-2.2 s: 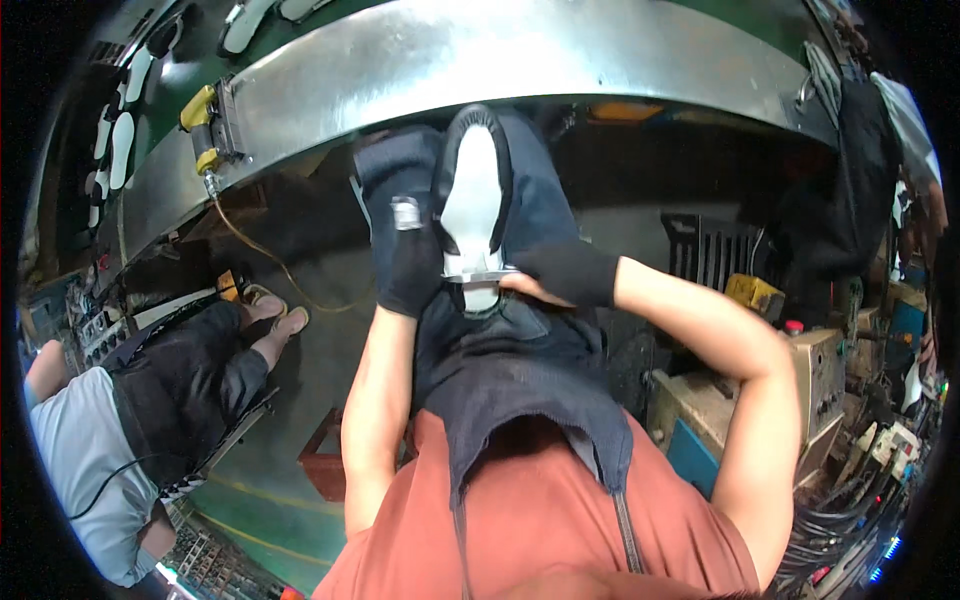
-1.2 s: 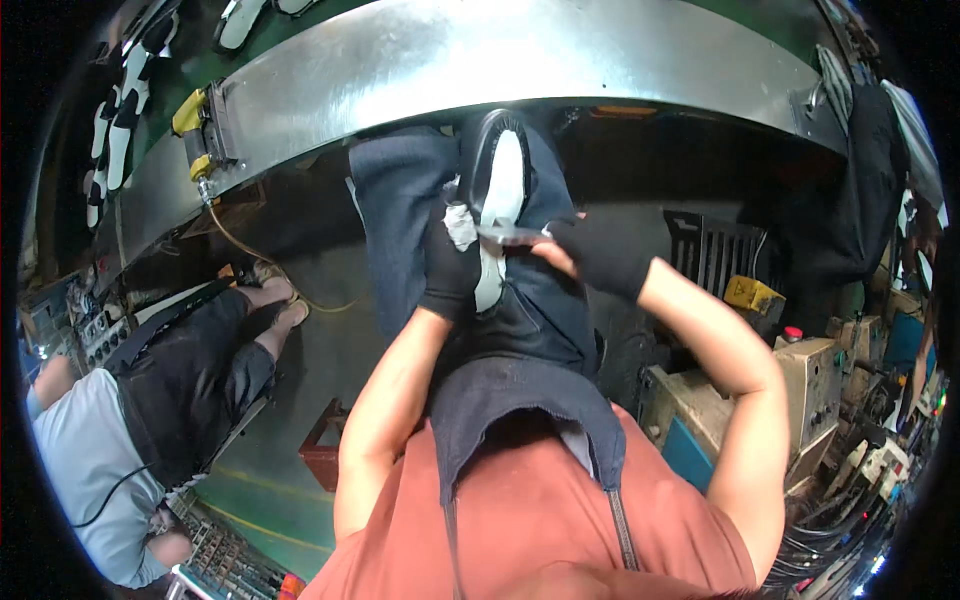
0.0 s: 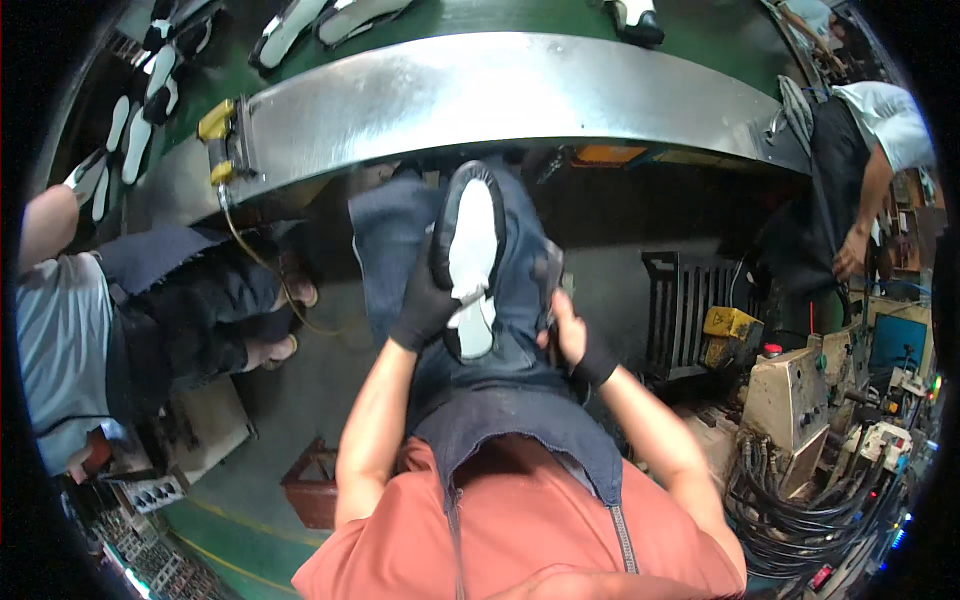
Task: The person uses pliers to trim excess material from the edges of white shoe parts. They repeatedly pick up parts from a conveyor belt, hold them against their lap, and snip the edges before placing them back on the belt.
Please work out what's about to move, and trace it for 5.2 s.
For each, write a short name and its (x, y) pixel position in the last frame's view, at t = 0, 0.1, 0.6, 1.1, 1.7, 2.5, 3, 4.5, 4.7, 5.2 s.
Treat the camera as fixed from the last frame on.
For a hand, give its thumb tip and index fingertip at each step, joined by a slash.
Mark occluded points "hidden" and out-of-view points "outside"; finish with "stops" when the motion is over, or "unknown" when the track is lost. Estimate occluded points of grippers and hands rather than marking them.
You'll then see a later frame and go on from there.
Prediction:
metal pliers: (550, 292) (546, 313) (528, 251) (521, 280) (522, 256) (557, 265) (482, 259) (490, 261) (496, 244) (477, 247)
black and white shoe: (473, 258) (473, 255) outside outside outside outside outside hidden hidden hidden
black and white shoe: (360, 15) (360, 15) (360, 15) (360, 15) outside (294, 191) (444, 215) (414, 223) (416, 218) (444, 202)
left hand: (488, 286)/(450, 225) (489, 265)/(458, 210) (458, 180)/(456, 164) (318, 251)/(315, 252) (360, 30)/(330, 22) (349, 230)/(337, 189) (422, 154)/(474, 175) (432, 163)/(467, 177) (429, 164)/(458, 176) (429, 159)/(467, 172)
right hand: (559, 291)/(541, 320) (551, 311)/(535, 332) (532, 247)/(518, 283) (532, 277)/(518, 308) (526, 248)/(519, 293) (568, 266)/(548, 302) (506, 264)/(476, 285) (508, 251)/(466, 288) (503, 233)/(494, 265) (482, 264)/(473, 274)

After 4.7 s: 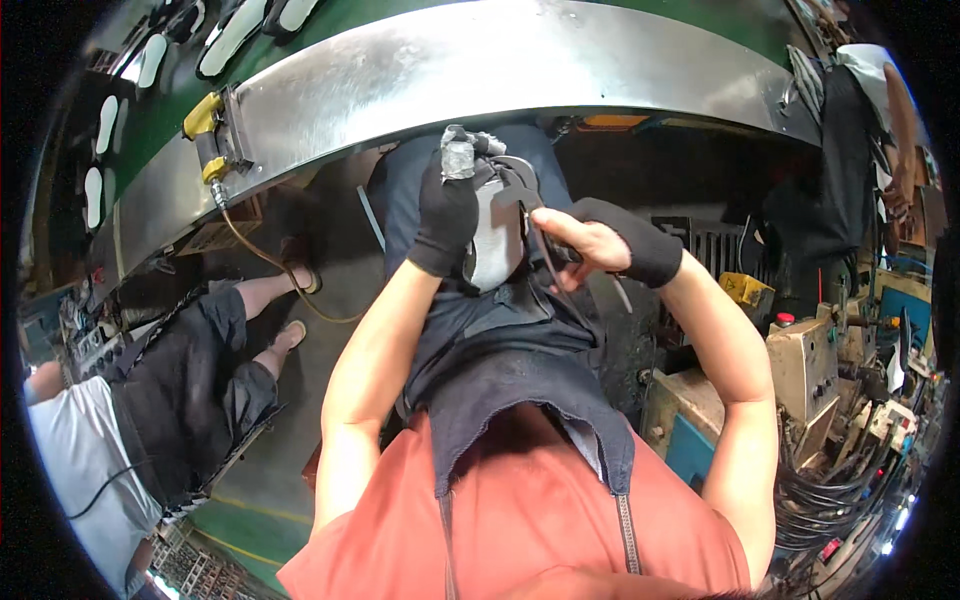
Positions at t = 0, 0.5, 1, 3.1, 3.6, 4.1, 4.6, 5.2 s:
metal pliers: (533, 222) (507, 223) (520, 221) (550, 251) (543, 279) (539, 288) (534, 270) (606, 282)
black and white shoe: (497, 222) (489, 223) (495, 218) (511, 220) (502, 236) (512, 222) (505, 228) (475, 256)
left hand: (461, 139)/(490, 151) (457, 132)/(497, 145) (476, 150)/(509, 152) (509, 226)/(470, 191) (520, 311)/(474, 261) (512, 270)/(499, 244) (500, 291)/(481, 254) (454, 315)/(424, 252)
right hand: (542, 211)/(528, 244) (514, 242)/(503, 251) (523, 249)/(517, 275) (558, 257)/(562, 276) (555, 292)/(563, 297) (563, 298)/(574, 292) (557, 285)/(570, 282) (626, 299)/(634, 299)

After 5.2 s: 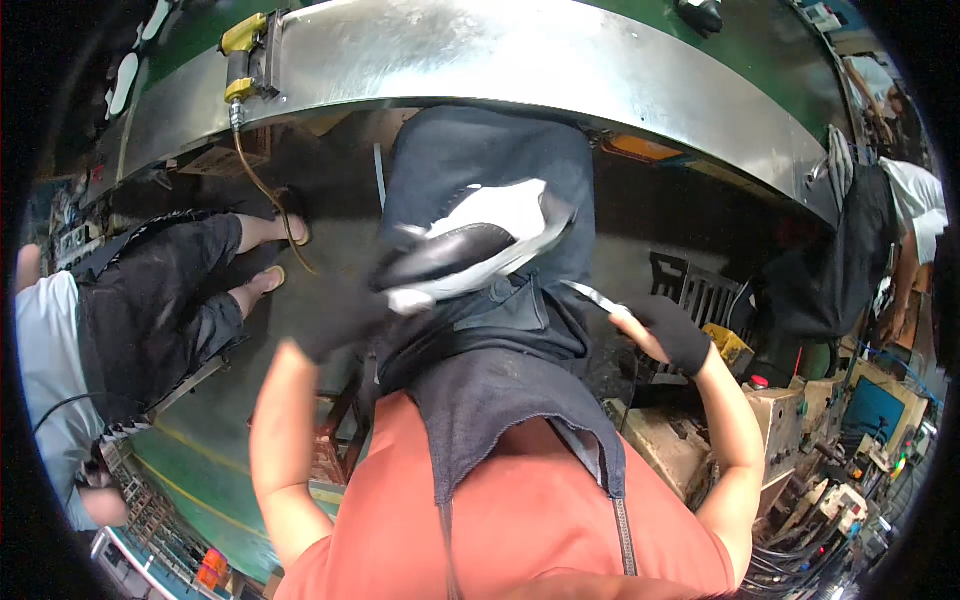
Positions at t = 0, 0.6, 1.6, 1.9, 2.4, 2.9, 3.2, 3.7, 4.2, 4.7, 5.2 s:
metal pliers: (597, 298) (506, 275) (526, 225) (539, 223) (548, 240) (535, 243) (539, 293) (540, 227) (551, 233) (537, 290) (546, 252)
black and white shoe: (473, 240) (509, 215) (501, 205) (511, 211) (494, 216) (499, 213) (490, 196) outside stops
black and white shoe: hidden hidden outside outside outside outside outside outside (420, 4) (510, 247) (539, 218)
left hand: (437, 295)/(422, 224) (511, 280)/(471, 218) (468, 181)/(503, 186) (489, 206)/(498, 189) (485, 198)/(497, 183) (518, 256)/(493, 184) (505, 180)/(493, 145) outside (342, 60)/(341, 38) (514, 179)/(520, 169) (510, 163)/(529, 161)
right hand: (613, 319)/(620, 322) (536, 276)/(555, 273) (544, 221)/(543, 256) (564, 249)/(585, 237) (568, 262)/(578, 270) (561, 263)/(574, 270) (548, 303)/(537, 323) (551, 225)/(536, 265) (561, 229)/(542, 264) (558, 294)/(522, 318) (565, 258)/(525, 265)

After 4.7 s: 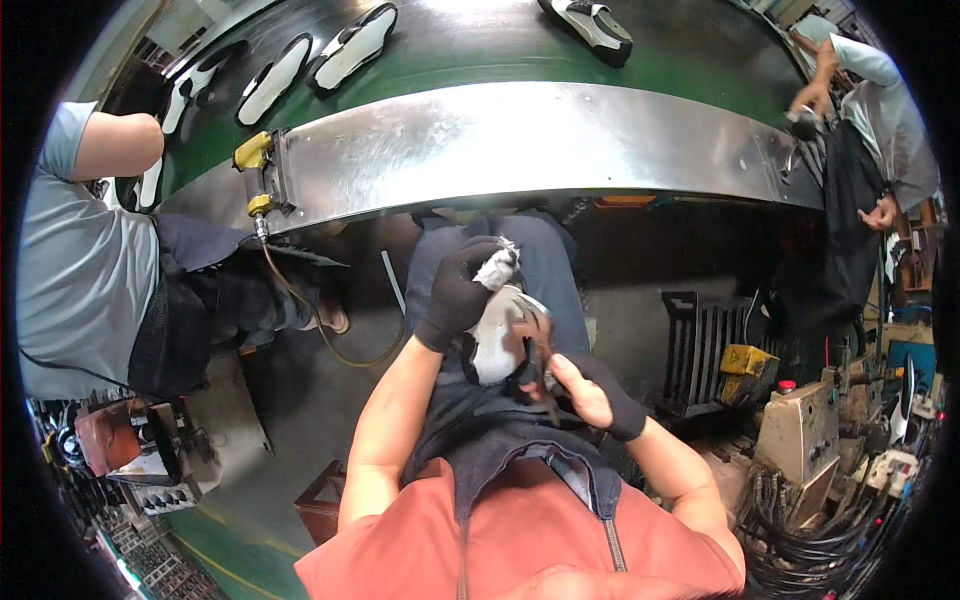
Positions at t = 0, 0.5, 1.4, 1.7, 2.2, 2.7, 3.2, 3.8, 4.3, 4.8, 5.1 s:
metal pliers: (540, 352) (543, 319) (530, 312) (528, 308) (516, 309) (501, 326) (541, 467) (528, 270) (540, 302) (585, 293) (531, 329)
black and white shoe: (502, 322) (515, 299) (494, 309) (497, 315) (501, 306) (502, 304) (499, 348) (505, 306) (522, 299) stops
left hand: (503, 264)/(508, 254) (495, 254)/(512, 248) (471, 255)/(493, 245) (472, 245)/(491, 237) (460, 238)/(493, 240) (472, 269)/(506, 257) (475, 360)/(527, 367) (491, 272)/(481, 254) (515, 330)/(502, 298) (516, 280)/(480, 253) (515, 335)/(495, 300)
right hand: (558, 353)/(533, 378) (558, 322)/(529, 333) (540, 316)/(519, 326) (545, 309)/(529, 346) (531, 322)/(500, 325) (508, 348)/(503, 353) (543, 460)/(540, 438) (539, 256)/(531, 298) (557, 315)/(568, 322) (587, 302)/(615, 308) (550, 340)/(557, 338)

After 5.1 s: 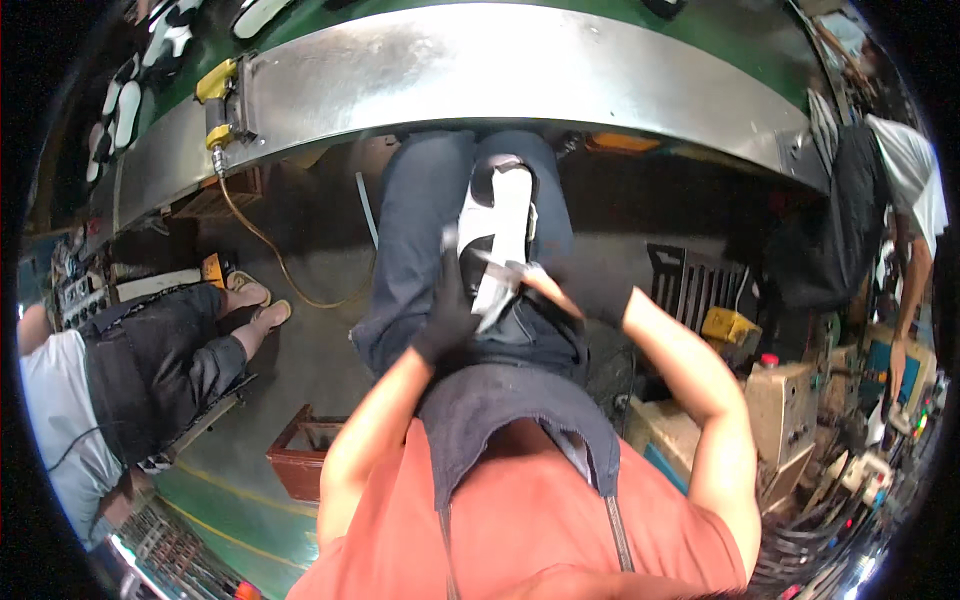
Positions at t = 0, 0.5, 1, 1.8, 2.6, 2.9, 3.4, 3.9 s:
metal pliers: (510, 271) (488, 311) (542, 304) (499, 261) (515, 251) (521, 243) (537, 282) (485, 298)
black and white shoe: (497, 237) (496, 224) (490, 252) (490, 213) (487, 226) (500, 223) (489, 229) (500, 221)
left hand: (491, 277)/(470, 237) (504, 290)/(465, 248) (456, 322)/(432, 254) (493, 278)/(457, 225) (445, 203)/(479, 200) (477, 229)/(474, 207) (484, 214)/(482, 202) (507, 268)/(491, 216)
right hand: (531, 285)/(539, 284) (526, 335)/(545, 312) (564, 320)/(574, 316) (525, 264)/(541, 244) (532, 255)/(533, 284) (547, 266)/(571, 252) (558, 297)/(566, 293) (521, 286)/(540, 272)

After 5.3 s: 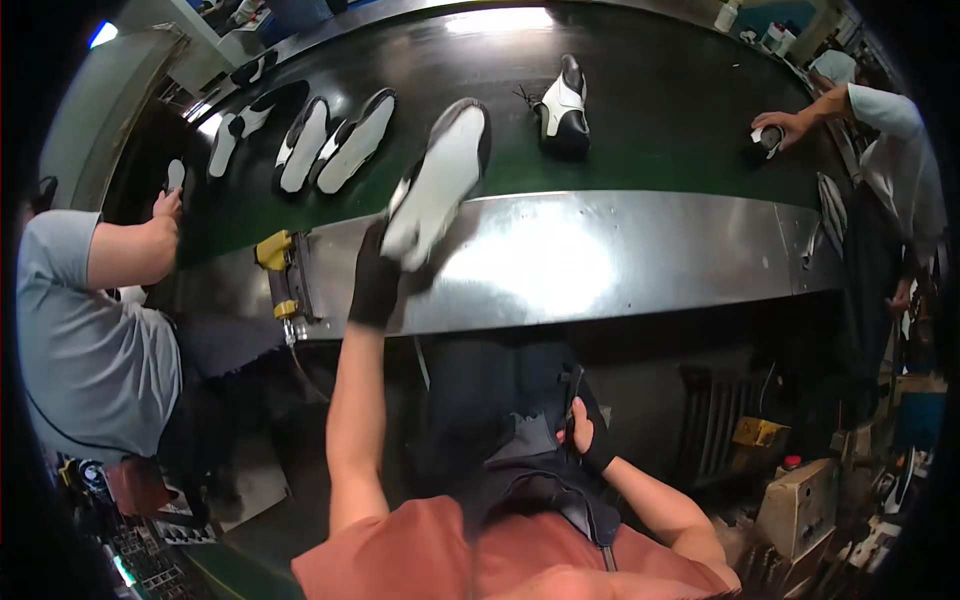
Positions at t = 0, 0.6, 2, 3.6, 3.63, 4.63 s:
metal pliers: (573, 397) (551, 469) (523, 408) (535, 395) (537, 395) (536, 450)
black and white shoe: (438, 180) (504, 433) (512, 415) (515, 420) stops
left hand: (407, 237)/(404, 217) (518, 381)/(518, 371) (500, 360)/(530, 366) (506, 413)/(489, 387) (507, 421)/(490, 394) (513, 452)/(494, 412)
right hand: (581, 396)/(558, 421) (561, 482)/(544, 498) (525, 433)/(519, 433) (544, 386)/(527, 414) (546, 392)/(530, 415) (548, 459)/(555, 459)

